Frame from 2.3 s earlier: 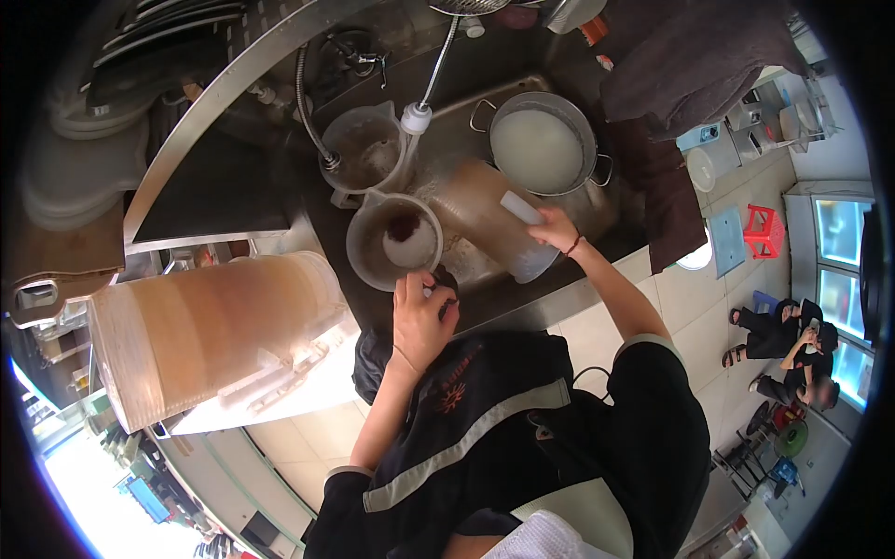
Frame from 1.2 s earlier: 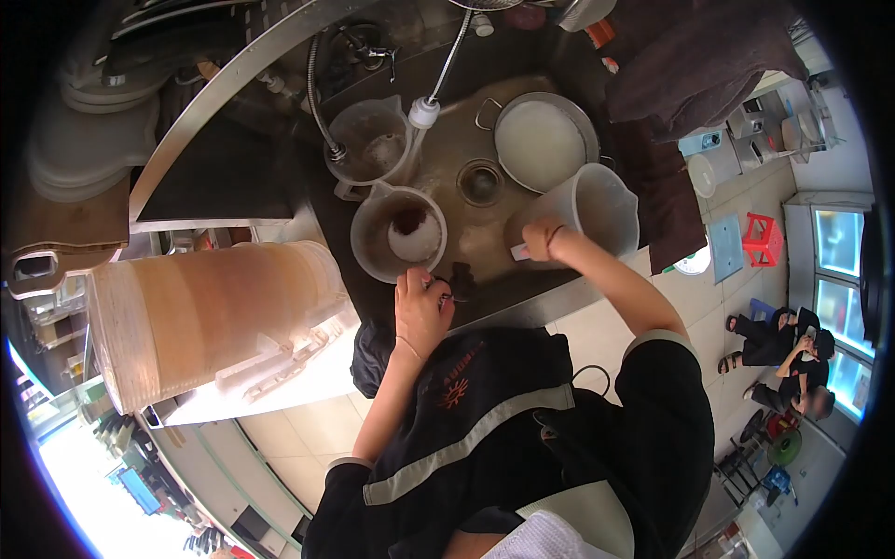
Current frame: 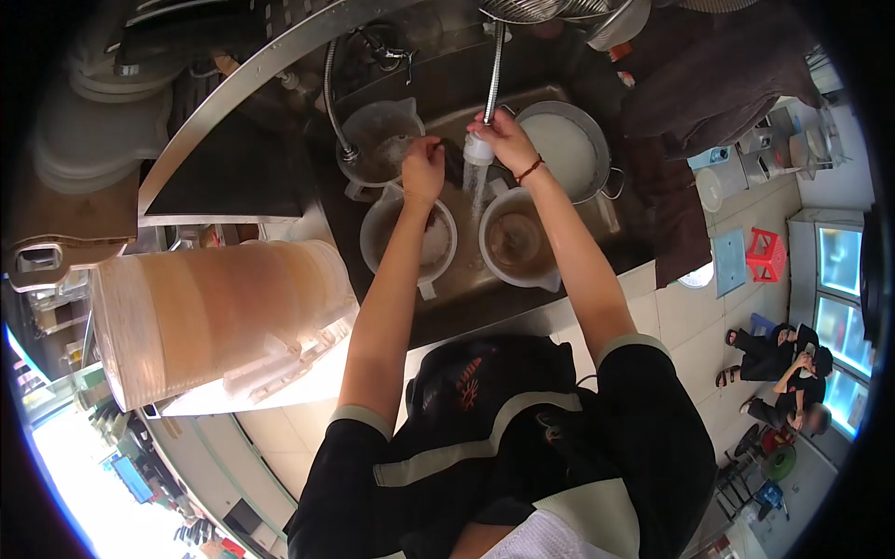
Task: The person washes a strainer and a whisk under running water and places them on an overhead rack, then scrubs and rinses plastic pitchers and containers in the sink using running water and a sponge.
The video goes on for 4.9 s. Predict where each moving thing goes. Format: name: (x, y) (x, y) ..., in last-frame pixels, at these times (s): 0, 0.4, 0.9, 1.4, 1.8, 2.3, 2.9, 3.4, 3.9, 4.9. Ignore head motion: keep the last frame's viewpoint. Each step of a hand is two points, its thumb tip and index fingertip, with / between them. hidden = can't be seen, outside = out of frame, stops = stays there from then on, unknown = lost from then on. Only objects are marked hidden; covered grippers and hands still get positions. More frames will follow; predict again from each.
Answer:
translucent plastic pitcher: (408, 240) (409, 239) (439, 249) (462, 249) (463, 255) (459, 261) (452, 249) (430, 228) (430, 227) (460, 175)
dark red sponge: (429, 218) (429, 218) (429, 218) hidden hidden hidden (533, 248) (509, 237) stops
flexible faucet with white spray head: (480, 147) (467, 145) (467, 130) (467, 130) (467, 130) (467, 130) (467, 130) (440, 134) (504, 124) (504, 124)
left hand: (442, 149)/(435, 144) (406, 273)/(389, 279) (411, 275)/(409, 271) (522, 251)/(520, 229) (533, 234)/(523, 226) (542, 234)/(529, 225) (485, 225)/(469, 210) (404, 258)/(389, 245) (406, 266)/(386, 256) (440, 231)/(461, 250)
right hand: (476, 124)/(477, 121) (463, 131)/(469, 116) (465, 182)/(475, 182) (445, 294)/(451, 290) (443, 290)/(447, 295) (491, 220)/(477, 234) (524, 224)/(525, 231) (433, 121)/(445, 111) (482, 269)/(493, 240) (570, 293)/(566, 294)

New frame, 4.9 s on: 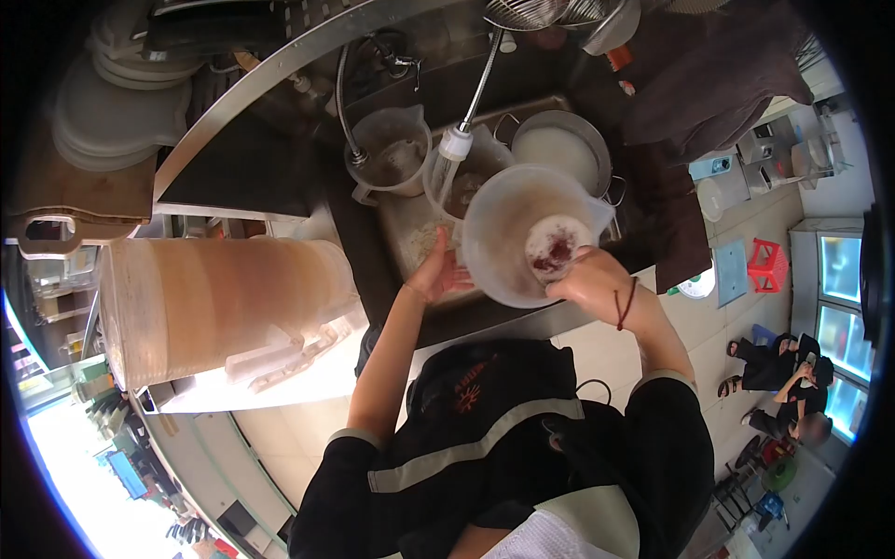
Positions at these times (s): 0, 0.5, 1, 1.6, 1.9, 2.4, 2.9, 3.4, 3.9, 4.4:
translucent plastic pitcher: (534, 235) (453, 270) (446, 265) (476, 282) (481, 279) (444, 281) (432, 280) (424, 277) (428, 276) (451, 275)
left hand: (444, 233)/(464, 253) (425, 309)/(432, 312) (413, 317)/(414, 314) (426, 299)/(414, 293) (453, 308)/(440, 304) (400, 279)/(409, 272) (154, 494)/(174, 487) (201, 541)/(209, 527) (215, 547)/(218, 530) (311, 338)/(326, 301)
right hand: (570, 291)/(566, 292) (502, 271)/(501, 270) (478, 182)/(475, 181) (426, 279)/(422, 287) (436, 273)/(431, 283) (458, 290)/(458, 300) (462, 263)/(451, 279) (474, 240)/(447, 255) (458, 253)/(449, 259) (450, 276)/(460, 281)

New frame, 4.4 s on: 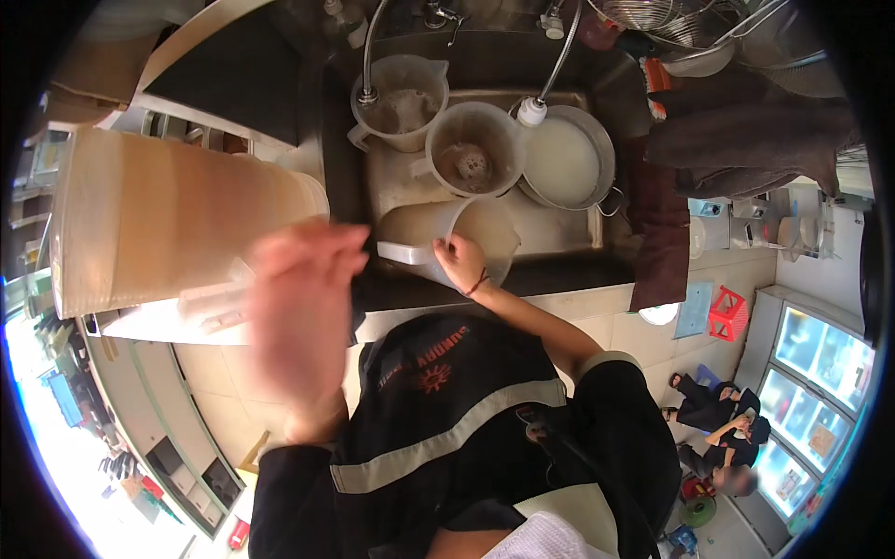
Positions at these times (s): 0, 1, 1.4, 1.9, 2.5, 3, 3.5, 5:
translucent plastic pitcher: (450, 242) (432, 235) (450, 241) (426, 214) (418, 197) (418, 169) (450, 156) (418, 219)
dark red sponge: (415, 240) (415, 240) hidden hidden hidden hidden hidden (478, 150)
flexible faucet with white spray head: (531, 112) (499, 112) stops
left hand: (298, 285)/(322, 242) (384, 278)/(397, 274) (405, 282)/(410, 284) (398, 253)/(404, 255) (400, 234)/(407, 231) (411, 231)/(392, 226) (433, 240)/(404, 222) (352, 234)/(366, 234)
right hand: (436, 242)/(444, 249) (487, 112)/(502, 101) (394, 252)/(385, 233) (401, 237)/(392, 218) (454, 204)/(447, 190) (527, 152)/(484, 145) (499, 189)/(488, 179) (490, 121)/(479, 122)

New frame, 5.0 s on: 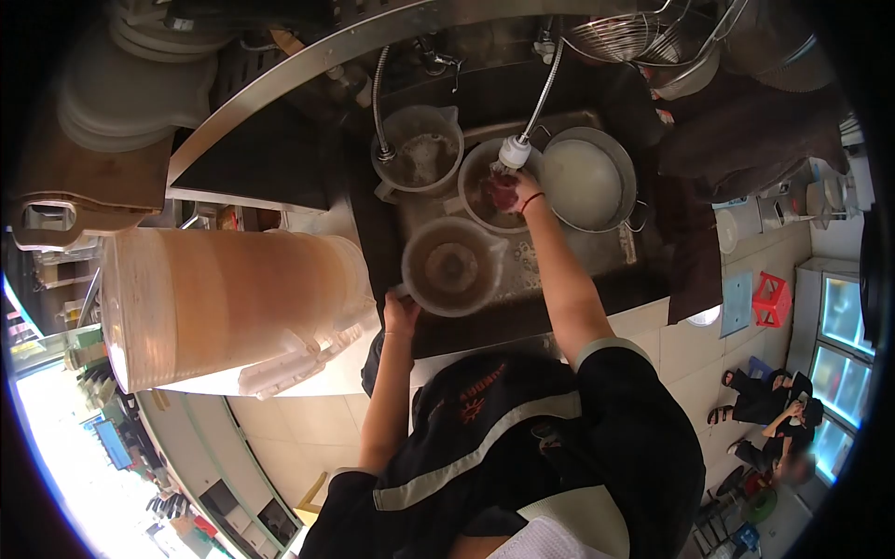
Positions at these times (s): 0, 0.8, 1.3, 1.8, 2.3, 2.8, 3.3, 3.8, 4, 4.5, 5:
translucent plastic pitcher: (453, 267) (446, 260) (453, 264) (453, 264) (453, 264) (449, 265) (469, 262) (506, 275) (505, 274) (479, 267) (478, 276)
flexible faucet with white spray head: (513, 152) (508, 152) (505, 163) (505, 163) (505, 163) (494, 168) (508, 174) (504, 170) (529, 176) (485, 161) (496, 162)
flexible faucet with chrome spray head: (385, 154) (385, 154) (388, 144) (446, 228) (461, 263) stops
left hand: (392, 287)/(405, 285) (434, 287)/(429, 306) (403, 138)/(386, 130) (394, 170)/(430, 170) (449, 198)/(457, 211) (487, 238)/(473, 231) (477, 253)/(469, 245) (450, 237)/(463, 261) (432, 238)/(450, 265) (474, 241)/(465, 260) (481, 238)/(482, 235)
right hand: (507, 161)/(497, 163) (536, 104)/(503, 122) (505, 186)/(510, 155) (479, 169)/(478, 155) (469, 168)/(463, 192) (492, 131)/(492, 134) (510, 139)/(506, 141) (506, 141)/(500, 146) (528, 147)/(520, 149) (484, 142)/(484, 144) (473, 184)/(467, 179)

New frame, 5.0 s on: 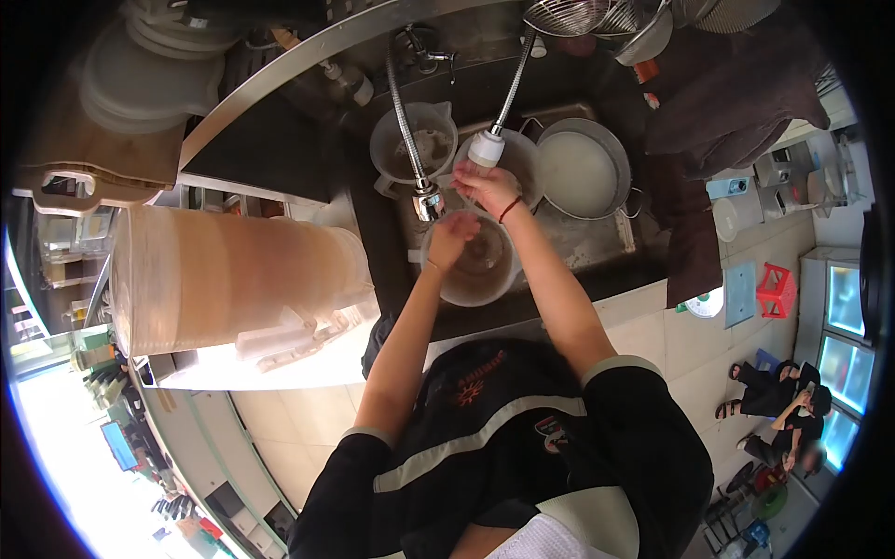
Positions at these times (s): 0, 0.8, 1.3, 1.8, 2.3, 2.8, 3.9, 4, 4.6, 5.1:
flexible faucet with white spray head: (485, 148) (480, 147) (487, 152) (530, 162) (488, 152) (510, 159) (531, 160) (531, 160) (530, 159) (512, 155)
flexible faucet with chrome spray head: (428, 204) (428, 204) (428, 204) (428, 204) (428, 204) (428, 204) (410, 205) stops
left hand: (474, 222)/(475, 220) (419, 208)/(419, 192) (428, 208)/(423, 198) (439, 214)/(433, 205) (460, 245)/(444, 233) (472, 268)/(467, 262) (473, 268)/(454, 270) (474, 270)/(453, 270) (425, 242)/(436, 258) (465, 195)/(465, 180)
right hand: (464, 169)/(458, 165) (488, 110)/(476, 116) (496, 116)/(489, 125) (527, 126)/(526, 137) (500, 118)/(497, 125) (517, 129)/(514, 130) (440, 169)/(419, 184) (420, 180)/(409, 191) (551, 141)/(532, 149) (531, 133)/(506, 136)

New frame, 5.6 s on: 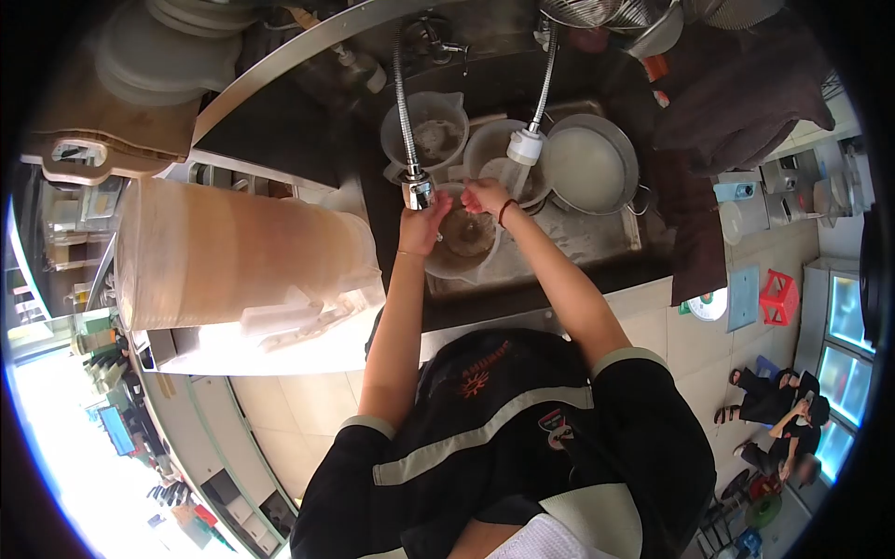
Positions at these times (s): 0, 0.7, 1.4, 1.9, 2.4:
translucent plastic pitcher: (459, 235) (445, 227) (486, 248) (503, 250) (447, 239)
flexible faucet with white spray head: (524, 147) (493, 138) (516, 149) (536, 153) (486, 137)
left hand: (436, 199)/(438, 192) (497, 239)/(485, 237) (433, 210)/(432, 232) (421, 234)/(434, 252) (471, 231)/(457, 238)
right hand: (468, 177)/(463, 192) (514, 119)/(499, 121) (519, 127)/(521, 140) (535, 133)/(538, 144) (492, 119)/(485, 129)

